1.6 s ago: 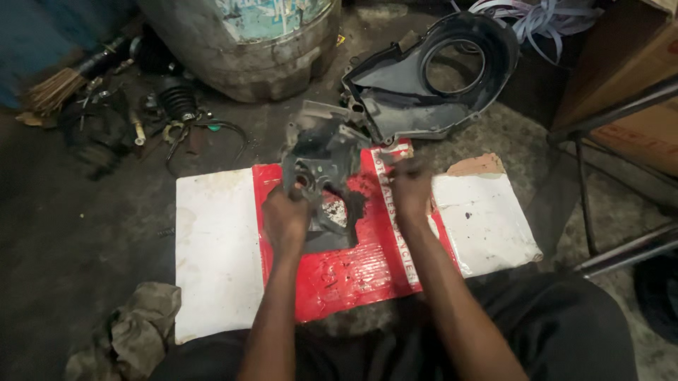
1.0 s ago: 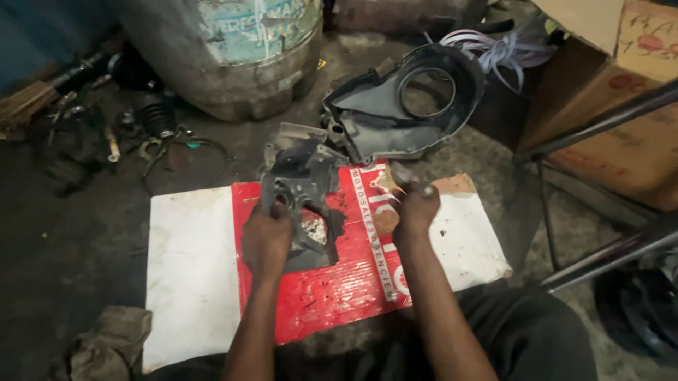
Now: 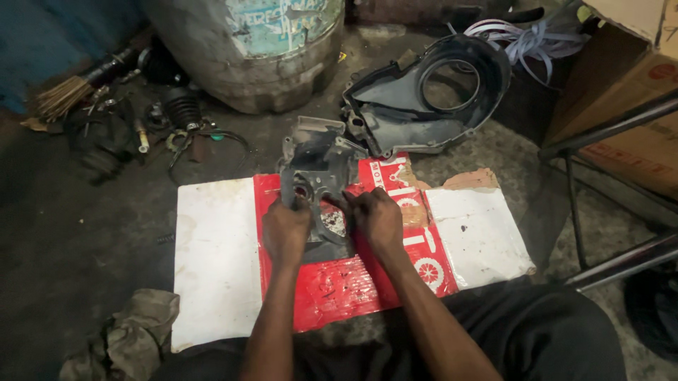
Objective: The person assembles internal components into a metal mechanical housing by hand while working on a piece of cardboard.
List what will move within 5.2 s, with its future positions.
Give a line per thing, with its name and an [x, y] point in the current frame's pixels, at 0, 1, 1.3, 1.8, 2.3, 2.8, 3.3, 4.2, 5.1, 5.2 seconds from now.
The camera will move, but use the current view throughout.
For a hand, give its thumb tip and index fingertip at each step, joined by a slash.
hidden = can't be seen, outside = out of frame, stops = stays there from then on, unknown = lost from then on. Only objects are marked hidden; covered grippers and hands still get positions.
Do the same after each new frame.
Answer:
right hand: [357, 208]/[359, 203] [351, 210]/[350, 202] [359, 201]/[357, 193] [348, 194]/[349, 190] [348, 188]/[352, 189] [347, 189]/[353, 187] [347, 190]/[351, 189] [353, 193]/[350, 188] stops

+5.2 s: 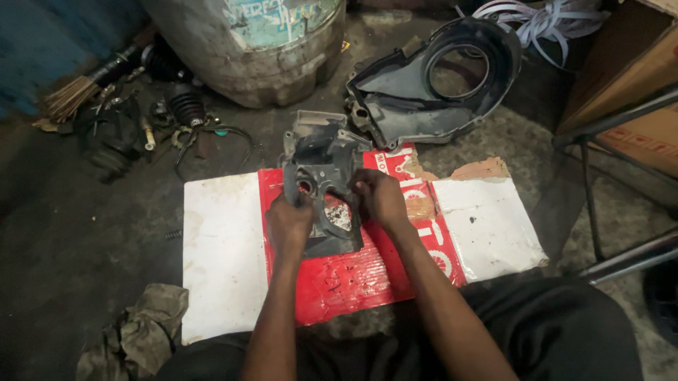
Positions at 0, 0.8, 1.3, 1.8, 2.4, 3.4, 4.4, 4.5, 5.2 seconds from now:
small flat metal scraper blade: [358, 185] [359, 185] [360, 184] [357, 185] [356, 181] [372, 189] [367, 189] [366, 191] [367, 197]
left hand: [305, 194]/[293, 201] [305, 194]/[293, 201] [306, 194]/[295, 200] [305, 194]/[296, 200] [306, 193]/[296, 201] [312, 194]/[301, 200] [320, 190]/[314, 190] [323, 191]/[313, 193] [321, 194]/[313, 196]
right hand: [360, 183]/[360, 180] [360, 185]/[358, 182] [361, 184]/[360, 181] [359, 186]/[356, 183] [359, 182]/[357, 178] [370, 192]/[379, 182] [375, 190]/[371, 185] [377, 193]/[373, 189] [375, 198]/[376, 195]

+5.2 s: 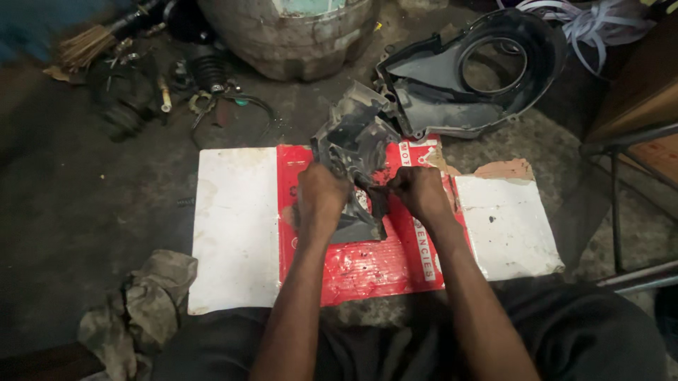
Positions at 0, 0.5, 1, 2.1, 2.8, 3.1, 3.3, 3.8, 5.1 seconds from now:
small flat metal scraper blade: [386, 185] [380, 191] [375, 191] [368, 191] [369, 189] [368, 185] [368, 183] [363, 185] [392, 179]
right hand: [394, 187]/[395, 184] [392, 195]/[394, 191] [386, 195]/[388, 215] [378, 187]/[380, 208] [380, 189]/[391, 205] [374, 189]/[384, 208] [374, 180]/[377, 209] [373, 186]/[385, 206] [390, 190]/[400, 190]

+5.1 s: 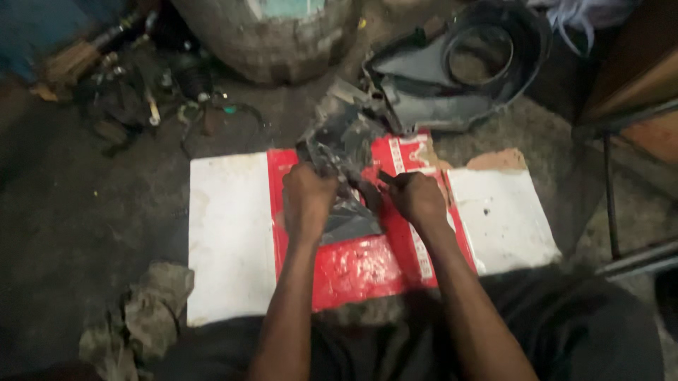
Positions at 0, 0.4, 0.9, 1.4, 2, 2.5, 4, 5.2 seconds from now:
gray engine housing with oval opening: [341, 165] [361, 169] [346, 167] [345, 169] [346, 168] [347, 169] [348, 167] [349, 188]
small flat metal scraper blade: [388, 179] [387, 180] [392, 168] [364, 166] [361, 164] [358, 163] [397, 159] [361, 174]
left hand: [332, 167]/[323, 177] [362, 202]/[339, 169] [316, 190]/[303, 168] [322, 190]/[294, 182] [276, 150]/[280, 147] [283, 142]/[291, 144] [317, 148]/[356, 146] [310, 163]/[297, 179]
right hand: [386, 189]/[397, 188] [394, 176]/[401, 175] [384, 177]/[392, 168] [374, 171]/[381, 158] [371, 167]/[378, 159] [368, 168]/[373, 160] [384, 160]/[391, 158] [370, 171]/[377, 168]

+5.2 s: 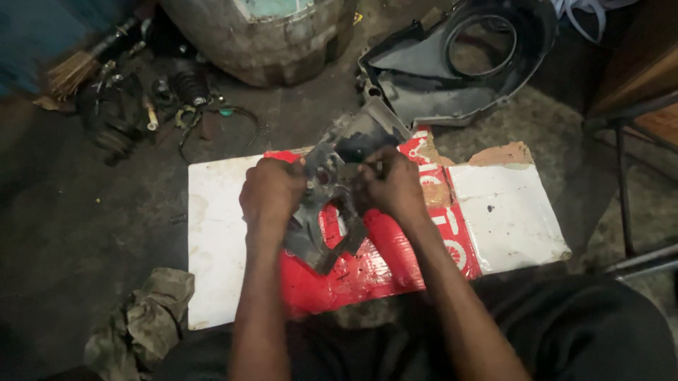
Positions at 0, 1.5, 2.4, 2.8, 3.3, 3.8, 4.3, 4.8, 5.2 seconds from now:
gray engine housing with oval opening: [341, 185] [337, 187] [332, 195] [333, 196] [330, 198] [330, 201] [339, 197] [355, 197] [358, 197]
small flat metal scraper blade: [354, 170] [336, 165] [347, 169] [343, 174] [343, 175] [346, 174] [348, 173] [358, 177] [360, 177]
left hand: [300, 161]/[288, 178] [301, 168]/[290, 182] [311, 168]/[299, 182] [313, 171]/[304, 183] [311, 174]/[304, 186] [313, 178]/[303, 188] [313, 175]/[306, 186] [322, 180]/[318, 194] [331, 183]/[324, 192]
right hand: [363, 168]/[370, 164] [335, 174]/[347, 170] [354, 171]/[369, 158] [351, 170]/[359, 161] [354, 175]/[361, 163] [353, 171]/[363, 162] [356, 168]/[365, 160] [363, 173]/[369, 162] [364, 171]/[372, 168]

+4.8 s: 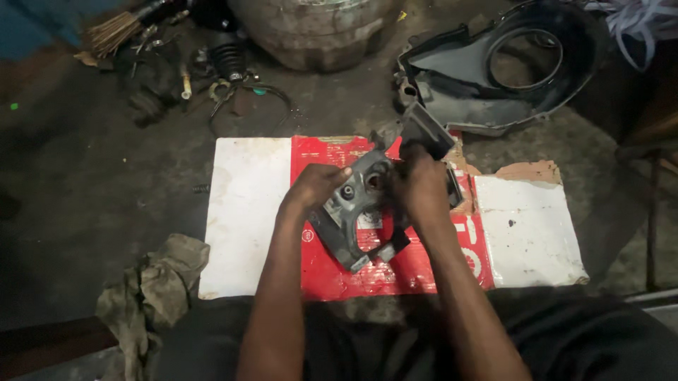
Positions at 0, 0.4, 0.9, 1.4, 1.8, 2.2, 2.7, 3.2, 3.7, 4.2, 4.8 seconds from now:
left hand: [349, 171]/[341, 185] [358, 176]/[348, 184] [361, 175]/[351, 184] [360, 172]/[351, 181] [361, 172]/[352, 181] [361, 171]/[351, 181] [362, 173]/[352, 180] [364, 174]/[354, 181] [366, 175]/[357, 179] [366, 174]/[356, 182] [369, 177]/[357, 187]
right hand: [394, 170]/[400, 160] [395, 168]/[403, 166] [397, 169]/[406, 174] [396, 168]/[402, 166] [394, 167]/[400, 166] [397, 167]/[400, 163] [397, 170]/[406, 175] [399, 175]/[396, 185] [397, 167]/[392, 176] [401, 168]/[393, 183] [410, 174]/[389, 181]

